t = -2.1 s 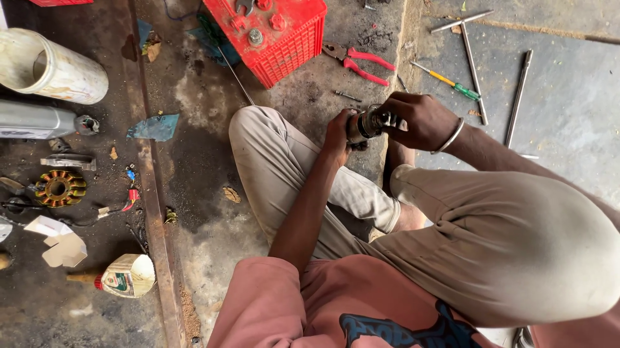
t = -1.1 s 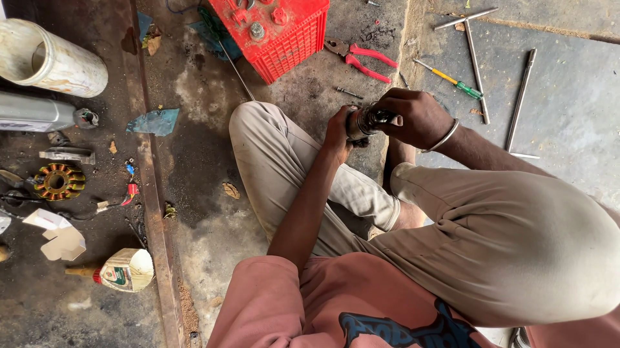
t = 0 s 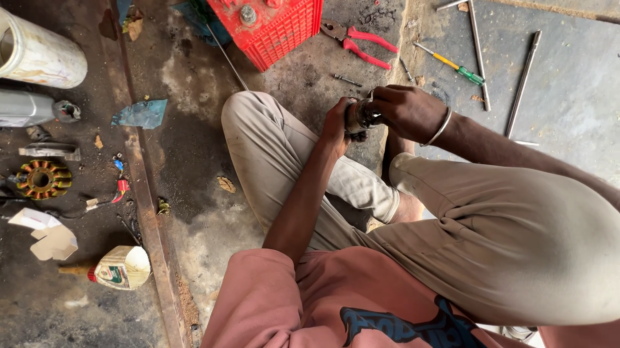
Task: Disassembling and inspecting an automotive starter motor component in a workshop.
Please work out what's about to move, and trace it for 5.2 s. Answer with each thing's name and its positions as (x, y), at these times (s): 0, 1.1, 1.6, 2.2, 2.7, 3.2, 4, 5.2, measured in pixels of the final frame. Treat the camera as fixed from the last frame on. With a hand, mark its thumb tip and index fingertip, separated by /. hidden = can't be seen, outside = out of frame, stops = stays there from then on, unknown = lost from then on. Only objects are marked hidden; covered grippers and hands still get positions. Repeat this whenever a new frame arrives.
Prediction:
metal starter motor: (359, 116) (365, 117) (364, 120) (353, 111) (346, 86) (341, 83) (320, 107) (332, 91)
steel T-handle socket wrench: (478, 48) (478, 48) (478, 48) (478, 48) (478, 48) (478, 48) (459, 61) (415, 74)
left hand: (344, 97)/(365, 109) (345, 103)/(355, 106) (347, 102)/(356, 104) (337, 100)/(345, 99) (320, 78)/(326, 73) (315, 77)/(318, 68) (298, 91)/(325, 90) (312, 80)/(333, 81)
right hand: (375, 122)/(368, 109) (378, 124)/(378, 107) (377, 122)/(378, 108) (367, 126)/(367, 74) (364, 111)/(361, 66) (356, 109)/(373, 61) (465, 82)/(475, 74) (461, 116)/(457, 100)

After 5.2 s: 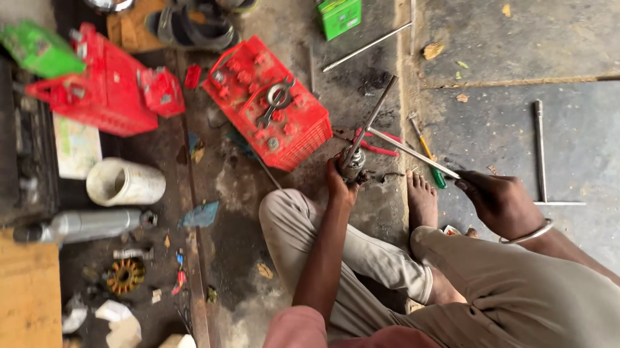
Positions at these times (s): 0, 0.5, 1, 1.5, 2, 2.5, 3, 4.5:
steel T-handle socket wrench: (415, 155) (410, 131) (385, 161) (400, 151) (392, 164) (419, 141) (490, 153) (446, 159)
right hand: (464, 187)/(458, 173) (464, 164)/(454, 139) (450, 182)/(426, 165) (468, 181)/(447, 159) (460, 186)/(436, 167) (464, 175)/(455, 154) (498, 179)/(494, 180) (361, 170)/(354, 162)

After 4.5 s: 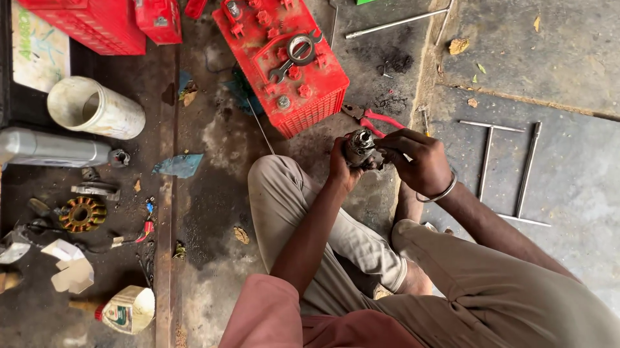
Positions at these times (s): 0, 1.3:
right hand: (386, 152)/(380, 142) (373, 151)/(363, 145)

